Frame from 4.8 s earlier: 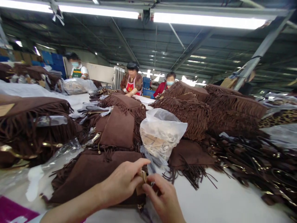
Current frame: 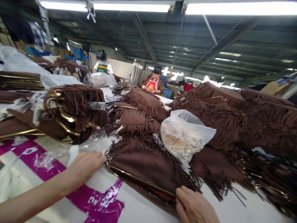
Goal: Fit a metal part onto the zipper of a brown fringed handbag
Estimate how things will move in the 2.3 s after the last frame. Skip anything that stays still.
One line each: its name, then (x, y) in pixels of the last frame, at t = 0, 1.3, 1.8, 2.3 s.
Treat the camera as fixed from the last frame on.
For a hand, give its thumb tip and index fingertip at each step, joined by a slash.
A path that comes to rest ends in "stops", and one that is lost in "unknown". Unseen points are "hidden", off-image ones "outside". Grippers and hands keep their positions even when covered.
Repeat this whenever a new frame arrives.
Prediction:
brown fringed handbag: (146, 170) (140, 167) stops
right hand: (182, 198)/(178, 204) (195, 188)/(200, 200) (149, 155)/(145, 152) unknown

